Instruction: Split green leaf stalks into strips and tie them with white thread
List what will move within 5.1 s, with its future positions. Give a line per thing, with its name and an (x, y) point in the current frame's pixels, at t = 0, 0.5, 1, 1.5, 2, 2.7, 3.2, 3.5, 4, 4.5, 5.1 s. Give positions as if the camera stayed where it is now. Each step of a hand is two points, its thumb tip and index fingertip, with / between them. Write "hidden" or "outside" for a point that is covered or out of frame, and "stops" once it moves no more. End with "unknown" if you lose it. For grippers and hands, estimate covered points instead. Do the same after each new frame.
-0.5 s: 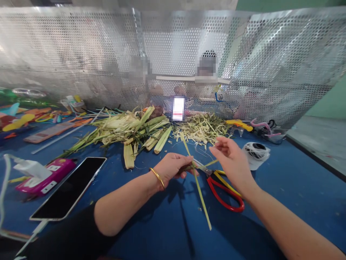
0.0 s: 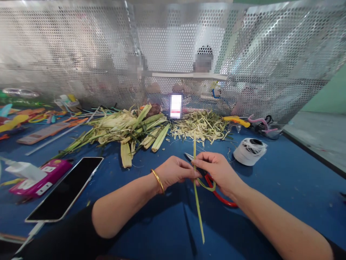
knotted green leaf strips: (195, 173) (185, 155) (184, 155) (186, 157) (192, 174) (178, 154) (183, 160) (186, 158) (190, 161) (194, 160) (185, 155)
left hand: (204, 175)/(201, 181) (186, 149)/(188, 153) (187, 152)/(187, 152) (190, 155)/(191, 156) (200, 169)/(204, 181) (180, 146)/(187, 149) (187, 150)/(194, 155) (188, 149)/(194, 154) (195, 152)/(196, 156) (196, 164)/(201, 156) (187, 152)/(185, 151)
right hand: (190, 161)/(194, 168) (198, 158)/(203, 162) (190, 169)/(194, 177) (200, 162)/(204, 163) (196, 165)/(193, 169) (189, 173)/(184, 170) (186, 174)/(180, 174) (197, 157)/(198, 160) (197, 154)/(197, 158) (199, 153)/(200, 158) (193, 166)/(183, 164)

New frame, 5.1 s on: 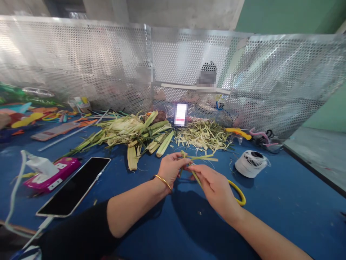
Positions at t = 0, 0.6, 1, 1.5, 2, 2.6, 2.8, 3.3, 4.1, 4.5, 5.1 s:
knotted green leaf strips: (190, 162) (199, 168) (193, 164) (187, 162) (196, 165) (199, 168) (200, 168) (199, 169) (209, 186) (206, 184) (195, 167)
left hand: (192, 159)/(190, 158) (202, 173)/(207, 172) (198, 165)/(199, 168) (190, 160)/(190, 160) (199, 167)/(198, 169) (200, 170)/(200, 172) (201, 170)/(202, 172) (200, 175)/(201, 177) (211, 190)/(210, 200) (214, 192)/(207, 198) (207, 173)/(199, 176)
right hand: (198, 173)/(188, 171) (204, 163)/(204, 169) (201, 166)/(201, 169) (193, 174)/(190, 178) (207, 162)/(203, 165) (205, 174)/(207, 183) (206, 175)/(209, 183) (202, 171)/(205, 180) (207, 159)/(210, 168) (205, 159)/(208, 167) (190, 188)/(186, 186)

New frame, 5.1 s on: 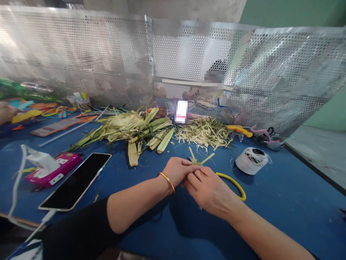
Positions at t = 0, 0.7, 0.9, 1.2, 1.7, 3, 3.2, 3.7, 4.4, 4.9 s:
knotted green leaf strips: (196, 163) (195, 159) (194, 159) (193, 160) (192, 159) (201, 173) (202, 178) (206, 180) (199, 166) (202, 172)
left hand: (208, 169)/(200, 172) (204, 165)/(202, 166) (202, 163)/(201, 166) (200, 162)/(200, 164) (197, 152)/(196, 159) (206, 172)/(205, 179) (208, 175)/(205, 186) (212, 183)/(208, 195) (202, 161)/(205, 170) (206, 169)/(204, 178)
right hand: (190, 184)/(186, 182) (195, 179)/(190, 177) (195, 184)/(188, 179) (191, 194)/(185, 187) (200, 165)/(204, 173) (209, 156)/(216, 171) (208, 159)/(209, 166) (201, 163)/(205, 170) (209, 155)/(208, 168) (205, 163)/(207, 171)

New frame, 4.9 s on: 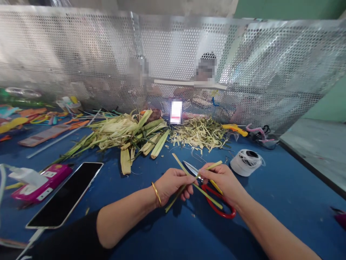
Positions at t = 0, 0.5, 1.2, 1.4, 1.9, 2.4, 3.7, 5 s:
knotted green leaf strips: (195, 180) (188, 164) (186, 167) (186, 166) (183, 169) (187, 169) (196, 184) (191, 178)
left hand: (198, 178)/(197, 186) (195, 167)/(195, 163) (192, 169)/(192, 166) (190, 166)/(192, 167) (190, 167)/(186, 171) (186, 169)/(192, 168) (201, 186)/(201, 194) (191, 170)/(200, 182)
right hand: (197, 171)/(200, 178) (190, 174)/(191, 179) (191, 183)/(190, 191) (196, 175)/(195, 172) (196, 179)/(199, 189) (210, 180)/(210, 178) (203, 168)/(209, 180) (211, 159)/(213, 170)

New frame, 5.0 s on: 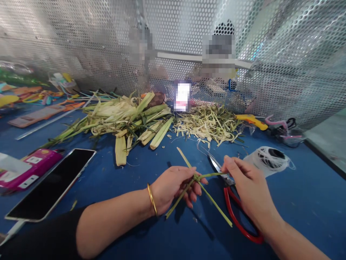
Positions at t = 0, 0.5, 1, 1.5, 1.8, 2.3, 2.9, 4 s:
knotted green leaf strips: (196, 178) (204, 183) (198, 169) (196, 168) (194, 170) (195, 174) (193, 171) (193, 168)
left hand: (198, 168)/(207, 185) (210, 185)/(207, 193) (207, 173)/(207, 168) (204, 172)/(203, 169) (201, 169)/(204, 175) (205, 175)/(201, 182) (202, 172)/(202, 176) (198, 165)/(202, 169)
right hand: (224, 158)/(225, 170) (204, 170)/(203, 179) (195, 187)/(194, 192) (205, 185)/(208, 198) (204, 180)/(206, 191) (208, 185)/(221, 207) (209, 179)/(205, 188) (228, 163)/(223, 159)

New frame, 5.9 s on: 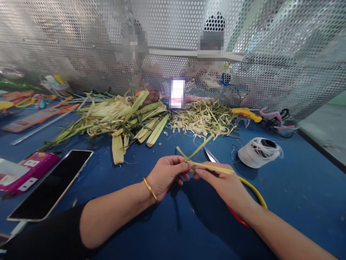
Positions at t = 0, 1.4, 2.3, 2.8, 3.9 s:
knotted green leaf strips: (189, 162) (190, 161) (194, 160) (194, 161) (197, 163)
left hand: (196, 164)/(191, 169) (194, 173)/(191, 174) (191, 169)/(189, 171) (193, 169)/(191, 171) (193, 174)/(197, 172)
right hand: (196, 170)/(193, 177) (200, 171)/(197, 177) (205, 171)/(203, 175) (195, 171)/(195, 181) (197, 169)/(197, 175)

